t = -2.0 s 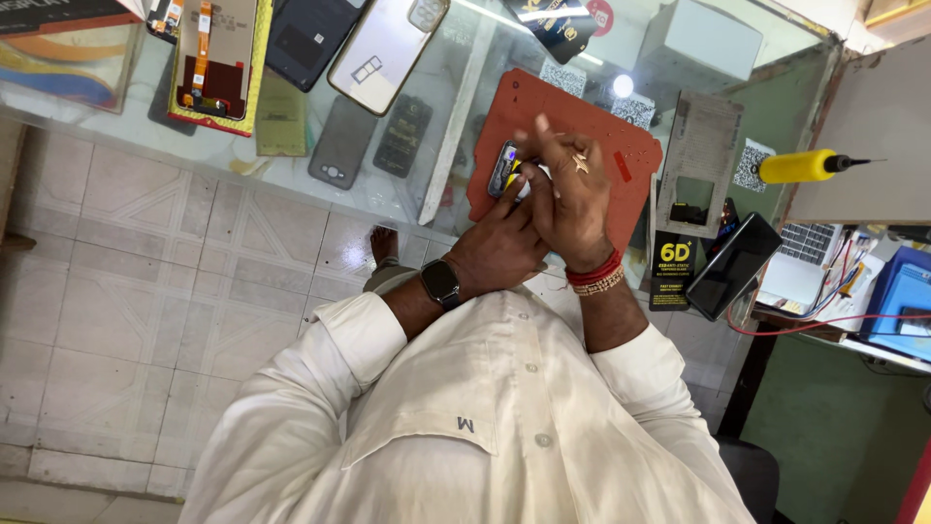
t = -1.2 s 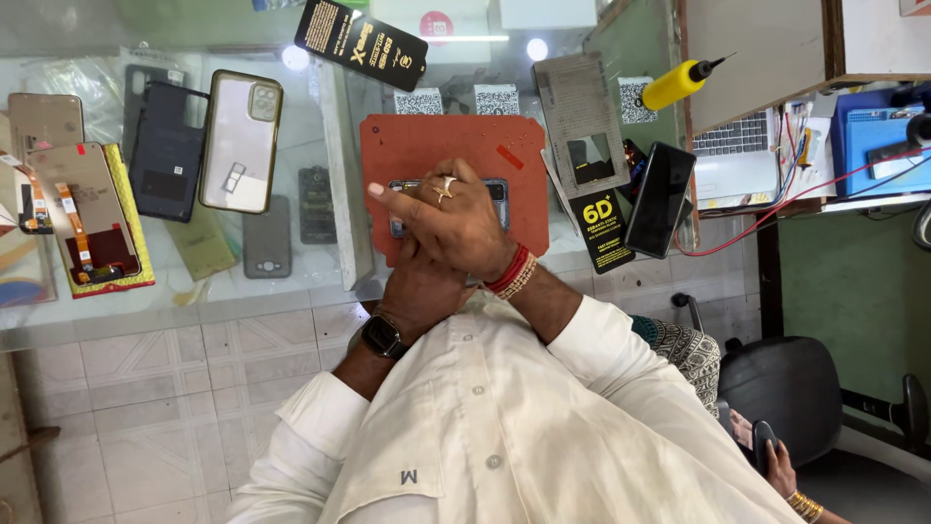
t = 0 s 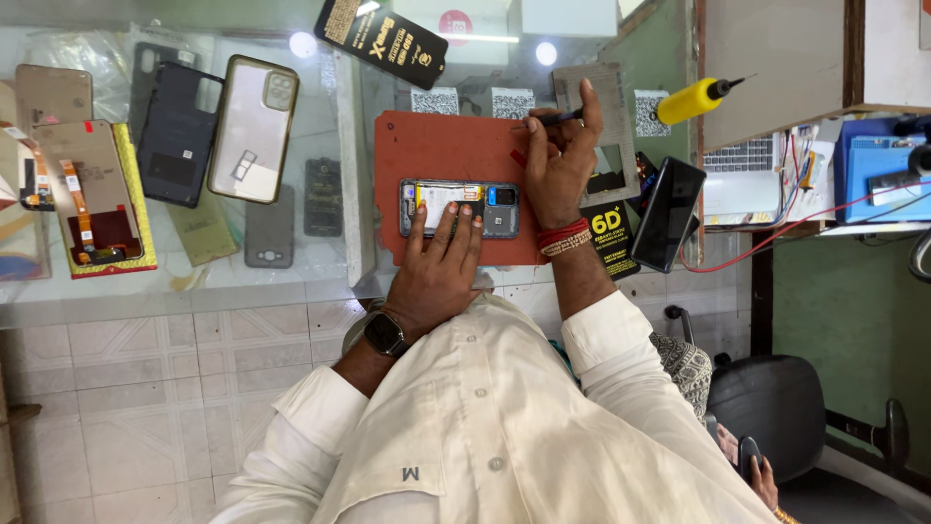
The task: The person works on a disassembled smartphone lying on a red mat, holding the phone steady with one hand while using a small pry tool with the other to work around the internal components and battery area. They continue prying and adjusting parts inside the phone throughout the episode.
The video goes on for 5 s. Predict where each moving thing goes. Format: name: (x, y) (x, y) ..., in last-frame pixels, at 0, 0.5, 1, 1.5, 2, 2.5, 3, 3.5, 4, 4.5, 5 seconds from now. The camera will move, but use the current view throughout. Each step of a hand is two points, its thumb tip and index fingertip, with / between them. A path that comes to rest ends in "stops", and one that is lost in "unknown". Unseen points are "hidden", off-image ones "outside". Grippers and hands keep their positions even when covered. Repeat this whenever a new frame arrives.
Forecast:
small dark blue precision screwdriver: (557, 118) (517, 135) (463, 152) (464, 150) (463, 148) (461, 149) (462, 150) (502, 147) (504, 176) (504, 203) (501, 200)
left hand: (486, 290)/(477, 222) (486, 273)/(483, 218) (495, 277)/(494, 229) (496, 273)/(493, 231) (497, 272)/(493, 228) (496, 265)/(493, 228) (500, 278)/(493, 228) (450, 225)/(441, 211) (432, 203)/(444, 195) (440, 215)/(444, 205) (441, 215)/(444, 205)
right hand: (536, 119)/(590, 78) (504, 144)/(547, 102) (448, 165)/(471, 117) (450, 164)/(472, 113) (450, 162)/(470, 111) (448, 162)/(468, 112) (449, 163)/(469, 112) (482, 160)/(531, 108) (483, 189)/(534, 129) (482, 209)/(530, 169) (479, 209)/(523, 164)

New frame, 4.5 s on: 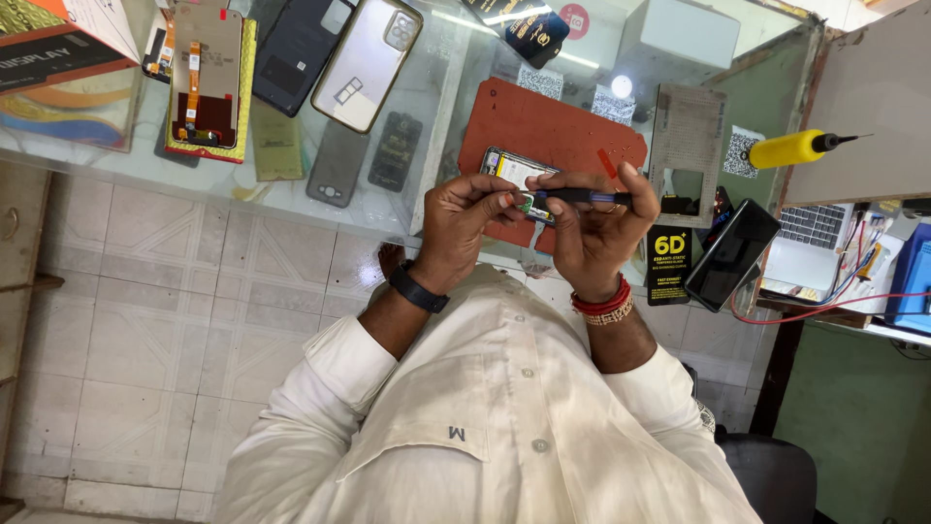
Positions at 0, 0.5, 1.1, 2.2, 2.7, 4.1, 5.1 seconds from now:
small dark blue precision screwdriver: (580, 195) (577, 193) (564, 152) (531, 143) hidden hidden hidden
left hand: (506, 196)/(512, 188) (506, 196)/(511, 188) (541, 265)/(559, 230) (550, 291)/(556, 236) (551, 296)/(563, 237) (544, 247)/(551, 226) (512, 260)/(528, 233)
right hand: (554, 197)/(620, 166) (551, 197)/(614, 161) (550, 158)/(597, 113) (522, 145)/(545, 102) (518, 144)/(516, 106) (510, 138)/(516, 92) (472, 154)/(485, 98)

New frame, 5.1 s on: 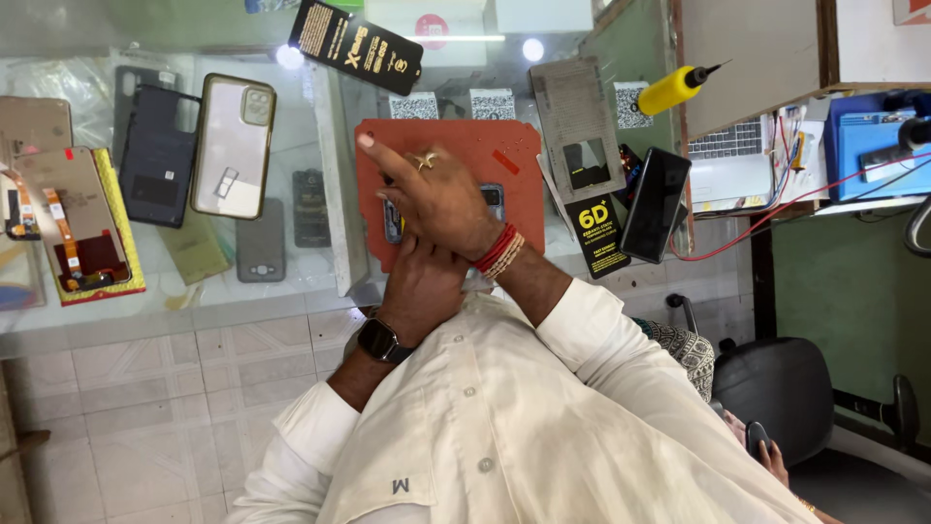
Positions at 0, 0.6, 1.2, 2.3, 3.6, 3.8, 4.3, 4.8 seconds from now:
small dark blue precision screwdriver: hidden (573, 127) (573, 128) (480, 165) (436, 224) (440, 223) (460, 183) (445, 201)
left hand: (462, 272)/(468, 241) (480, 271)/(481, 212) (483, 272)/(483, 212) (484, 254)/(493, 217) (496, 253)/(498, 242) (495, 252)/(498, 241) (488, 247)/(495, 221) (489, 270)/(488, 239)
right hand: (382, 191)/(368, 138) (550, 131)/(611, 96) (550, 133)/(611, 95) (475, 178)/(477, 166) (438, 229)/(420, 221) (442, 225)/(421, 217) (454, 187)/(443, 175) (438, 212)/(446, 166)

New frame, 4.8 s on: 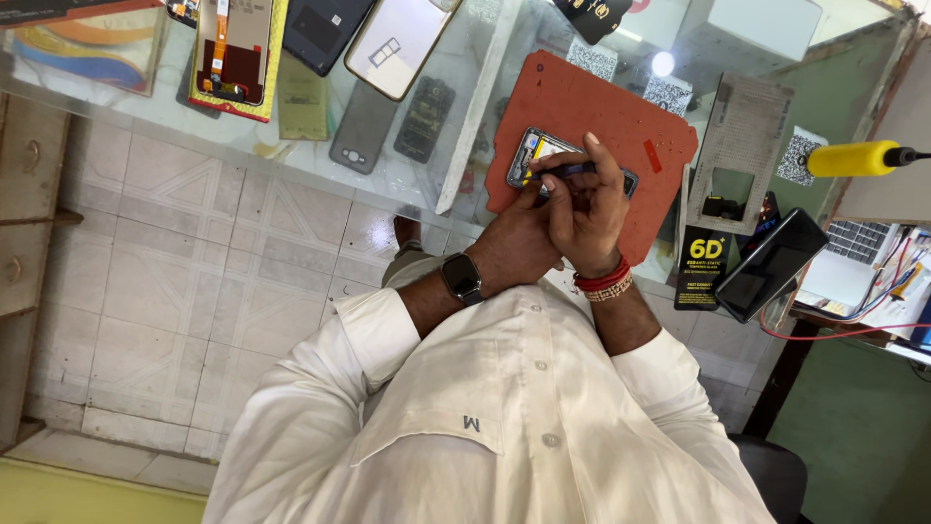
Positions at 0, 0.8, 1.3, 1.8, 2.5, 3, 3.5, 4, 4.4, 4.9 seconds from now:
small dark blue precision screwdriver: (567, 169) (552, 171) (531, 173) hidden hidden hidden (701, 157) (656, 146) (672, 143) (584, 249)
left hand: (559, 255)/(573, 225) (561, 252)/(572, 225) (566, 262)/(570, 232) (574, 249)/(576, 225) (550, 274)/(568, 217) (566, 240)/(586, 195) (538, 279)/(575, 214) (546, 278)/(573, 213) (539, 280)/(570, 211) (550, 283)/(555, 213)
right hand: (552, 176)/(591, 134) (542, 175)/(568, 136) (540, 173)/(534, 144) (537, 172)/(534, 135) (502, 194)/(520, 144) (486, 195)/(482, 162) (669, 170)/(744, 140) (653, 148)/(659, 145) (672, 146)/(684, 144) (585, 230)/(595, 229)

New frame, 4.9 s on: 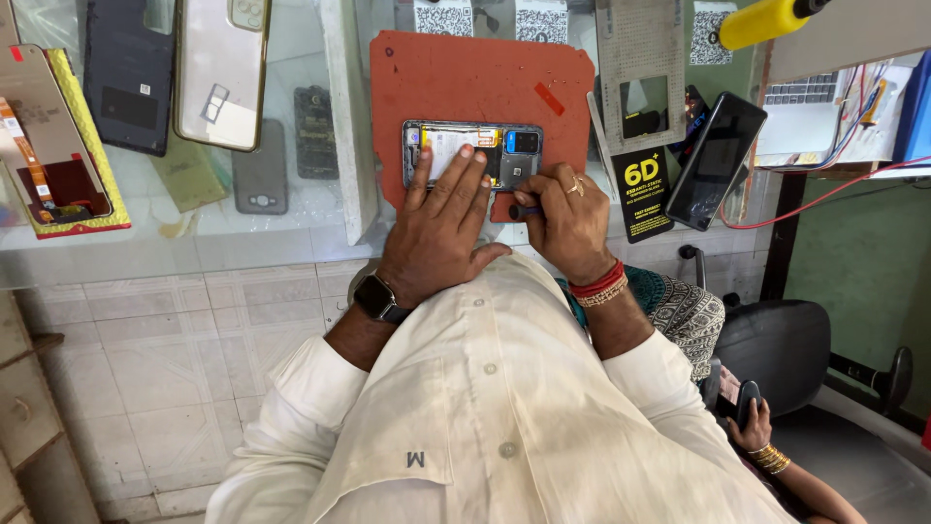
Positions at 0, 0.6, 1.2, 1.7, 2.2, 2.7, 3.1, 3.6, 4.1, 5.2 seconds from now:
small dark blue precision screwdriver: (525, 211) (564, 159) (536, 198) (553, 201) (592, 168) (576, 149) (573, 150) (546, 150) (548, 155) hidden
left hand: (507, 254)/(484, 183) (515, 251)/(503, 176) (516, 255)/(504, 182) (518, 253)/(513, 175) (521, 239)/(513, 162) (520, 239)/(514, 162) (521, 238)/(512, 162) (523, 237)/(515, 161) (526, 233)/(520, 156) (509, 260)/(504, 175)
right hand: (520, 190)/(528, 187) (561, 154)/(564, 149) (532, 165)/(537, 163) (544, 171)/(541, 163) (579, 157)/(587, 143) (563, 153)/(618, 119) (560, 155)/(614, 121) (544, 157)/(563, 124) (541, 154)/(558, 120) (515, 165)/(541, 126)

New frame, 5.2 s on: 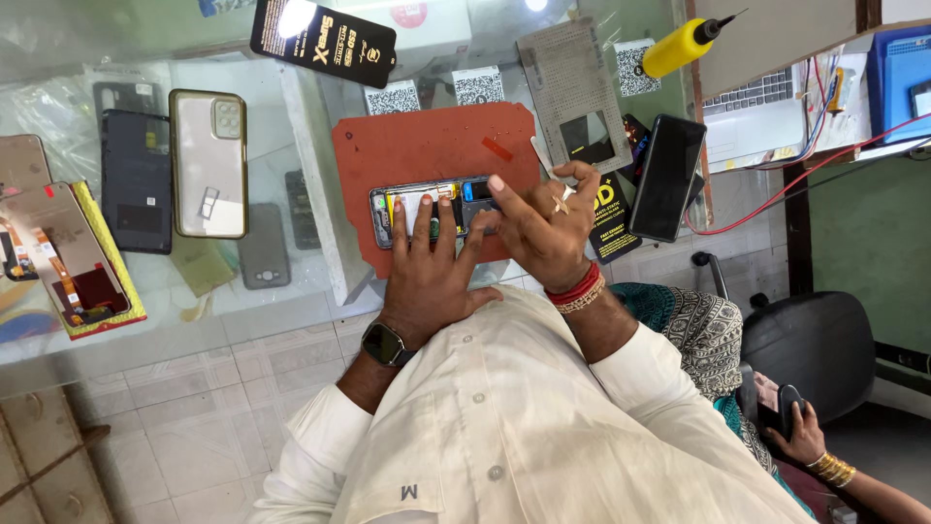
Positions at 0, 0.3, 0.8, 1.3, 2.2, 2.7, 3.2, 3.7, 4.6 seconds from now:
small dark blue precision screwdriver: hidden hidden (570, 125) (562, 120) (555, 171) (547, 181) (545, 181) (545, 180) (517, 168)
right hand: (480, 210)/(490, 174) (480, 212)/(485, 177) (554, 130)/(606, 89) (549, 123)/(599, 84) (539, 175)/(589, 141) (533, 187)/(584, 154) (531, 185)/(580, 152) (532, 186)/(578, 153) (505, 175)/(520, 129)

